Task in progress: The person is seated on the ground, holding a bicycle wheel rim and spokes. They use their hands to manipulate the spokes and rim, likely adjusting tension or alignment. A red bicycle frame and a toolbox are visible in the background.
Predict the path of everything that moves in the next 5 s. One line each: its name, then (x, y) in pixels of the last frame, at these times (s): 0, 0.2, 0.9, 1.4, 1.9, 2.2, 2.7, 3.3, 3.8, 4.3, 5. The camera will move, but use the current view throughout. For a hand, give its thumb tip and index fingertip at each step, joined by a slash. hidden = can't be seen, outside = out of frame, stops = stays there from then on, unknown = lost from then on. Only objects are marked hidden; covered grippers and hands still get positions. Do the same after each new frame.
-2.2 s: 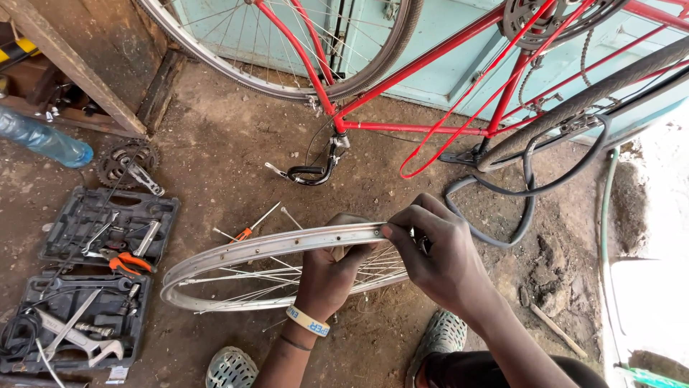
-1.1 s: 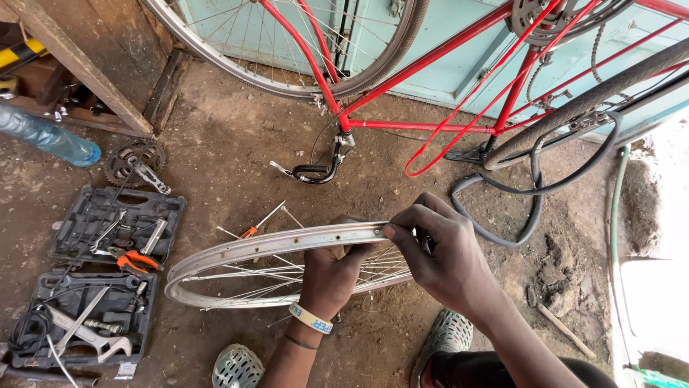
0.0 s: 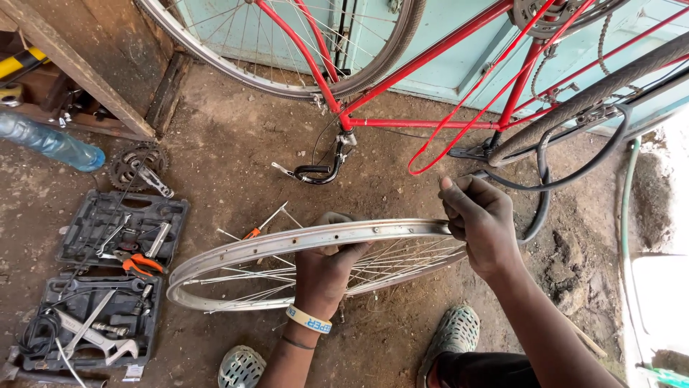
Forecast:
silver spoked bicycle wheel without tire: (318, 264) (318, 261) (319, 258) (319, 259) (315, 257) (318, 254) (331, 256) (329, 262) (323, 271) (319, 271) (315, 275)
left hand: (374, 237)/(360, 228) (379, 234)/(372, 223) (381, 236)/(365, 220) (370, 235)/(354, 224) (378, 227)/(358, 223) (375, 227)/(369, 218) (375, 233)/(371, 220) (389, 238)/(381, 229) (386, 237)/(368, 226) (391, 239)/(384, 231) (390, 237)/(399, 238)
right hand: (444, 182)/(442, 198) (439, 180)/(437, 198) (432, 183)/(433, 200) (405, 200)/(414, 213) (405, 192)/(413, 209) (407, 192)/(417, 209) (416, 201)/(426, 216) (387, 222)/(379, 232) (381, 242)/(385, 241) (396, 232)/(392, 243) (394, 235)/(384, 238)

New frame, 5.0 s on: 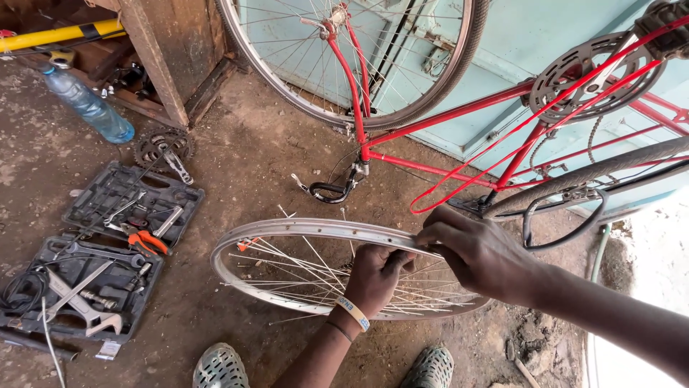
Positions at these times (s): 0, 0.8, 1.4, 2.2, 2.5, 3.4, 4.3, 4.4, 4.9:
silver spoked bicycle wheel without tire: (347, 269) (346, 264) (366, 275) (360, 267) (349, 262) (351, 279) (361, 276) (360, 277) (353, 274)
left hand: (414, 251)/(420, 253) (408, 255)/(421, 252) (412, 242)/(418, 248) (407, 245)/(415, 255) (408, 250)/(421, 245) (424, 268)/(427, 280) (425, 263)/(433, 265) (424, 263)/(432, 266) (414, 254)/(419, 263)
right hand: (428, 244)/(420, 245) (435, 247)/(427, 257) (438, 237)/(424, 246) (456, 235)/(425, 236) (439, 238)/(430, 238) (444, 260)/(452, 263) (435, 263)/(430, 261) (435, 260)/(426, 257) (419, 257)/(419, 249)

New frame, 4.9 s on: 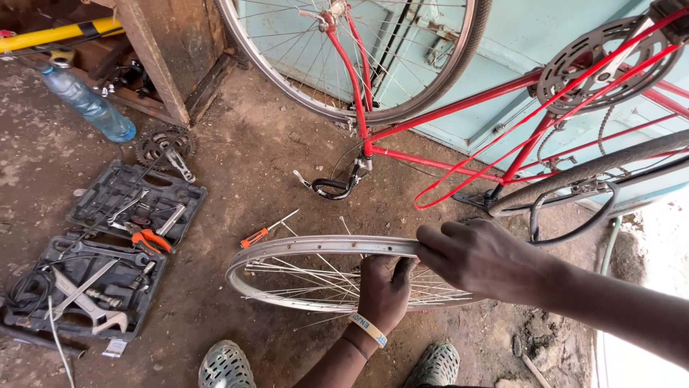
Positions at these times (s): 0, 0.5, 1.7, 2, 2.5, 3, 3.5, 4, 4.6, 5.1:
silver spoked bicycle wheel without tire: (353, 274) (348, 275) (329, 283) (331, 284) (335, 281) (310, 254) (348, 240) (332, 240) (345, 245) (335, 243)
left hand: (416, 253)/(421, 262) (402, 254)/(414, 263) (398, 263)/(411, 249) (400, 256)/(411, 254) (407, 251)/(413, 243) (375, 245)/(389, 241) (377, 239)/(377, 198) (375, 245)/(396, 202) (377, 249)/(401, 205) (377, 261)/(403, 210)
right hand: (420, 256)/(421, 248) (428, 240)/(420, 244) (429, 238)/(432, 238) (423, 241)/(428, 244) (437, 235)/(435, 236) (421, 236)/(416, 231) (433, 228)/(425, 226) (427, 238)/(420, 231) (417, 240)/(409, 236) (423, 241)/(412, 236)

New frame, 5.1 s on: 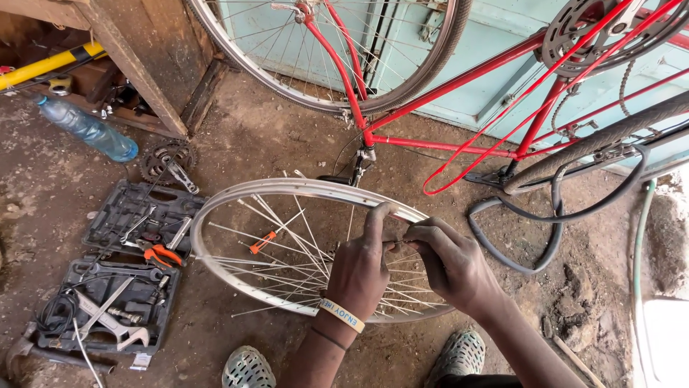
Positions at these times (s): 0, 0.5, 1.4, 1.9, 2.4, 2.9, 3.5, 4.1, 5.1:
left hand: (376, 263)/(396, 209) (379, 258)/(391, 207) (377, 265)/(392, 210) (374, 261)/(389, 210) (374, 258)/(387, 210) (374, 260)/(389, 209) (375, 264)/(392, 212) (373, 254)/(388, 210) (383, 249)/(386, 207)
right hand: (417, 242)/(406, 238) (417, 240)/(406, 236) (409, 241)/(410, 227) (403, 243)/(409, 237) (399, 243)/(404, 225) (398, 243)/(420, 249) (404, 238)/(421, 249) (405, 238)/(421, 253) (406, 239)/(405, 240)

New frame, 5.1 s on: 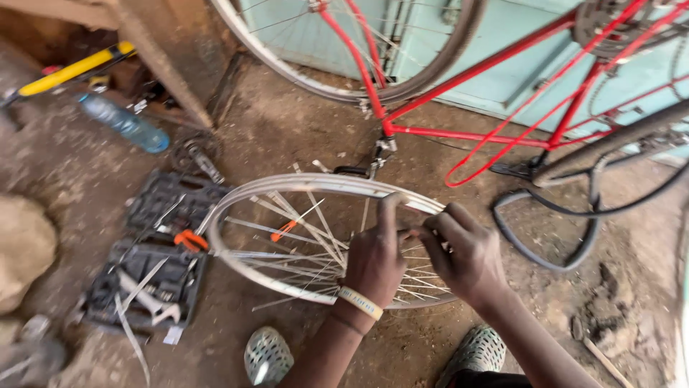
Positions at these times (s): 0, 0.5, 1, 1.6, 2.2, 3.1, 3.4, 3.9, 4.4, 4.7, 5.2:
silver spoked bicycle wheel without tire: (339, 242) (369, 214) (359, 267) (324, 248) (339, 244) (337, 239) (340, 234) (340, 234) (318, 240) (336, 249) (344, 283)
left hand: (399, 238)/(403, 196) (429, 209)/(427, 198) (399, 267)/(391, 226) (375, 249)/(377, 213) (387, 238)/(389, 208) (378, 231)/(367, 189) (382, 234)/(374, 199) (360, 214)/(364, 215) (390, 237)/(404, 238) (406, 234)/(415, 252) (436, 247)/(439, 268)
right hand: (421, 229)/(421, 229) (442, 245)/(441, 238) (423, 236)/(426, 230) (396, 242)/(404, 243) (410, 231)/(409, 230) (419, 223)/(433, 205) (420, 220)/(434, 206) (414, 225)/(422, 213) (415, 232)/(412, 213) (431, 226)/(424, 218) (466, 239)/(471, 235)

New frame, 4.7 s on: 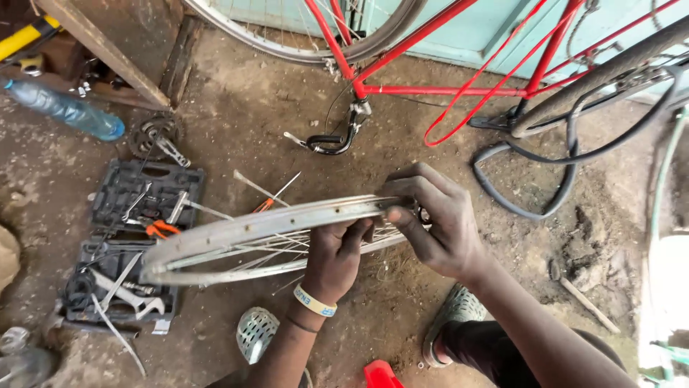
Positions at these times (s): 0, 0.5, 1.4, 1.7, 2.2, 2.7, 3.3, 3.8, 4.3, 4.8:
silver spoked bicycle wheel without tire: (289, 239) (307, 270) (302, 273) (308, 283) (312, 276) (329, 265) (322, 241) stops
left hand: (366, 213)/(378, 231) (401, 222)/(406, 243) (433, 241)/(437, 239) (433, 248)/(441, 236) (417, 232)/(419, 218) (415, 228)/(409, 223) (389, 214)/(383, 200) (394, 211)/(386, 204) (386, 211)/(385, 207) (387, 209)/(385, 205)
right hand: (383, 209)/(376, 199) (425, 215)/(430, 210) (438, 241)/(443, 240) (452, 238)/(452, 238) (431, 219)/(431, 220) (412, 227)/(414, 228) (399, 214)/(400, 213) (395, 215)/(395, 211) (395, 211)/(394, 214) (402, 208)/(390, 207)

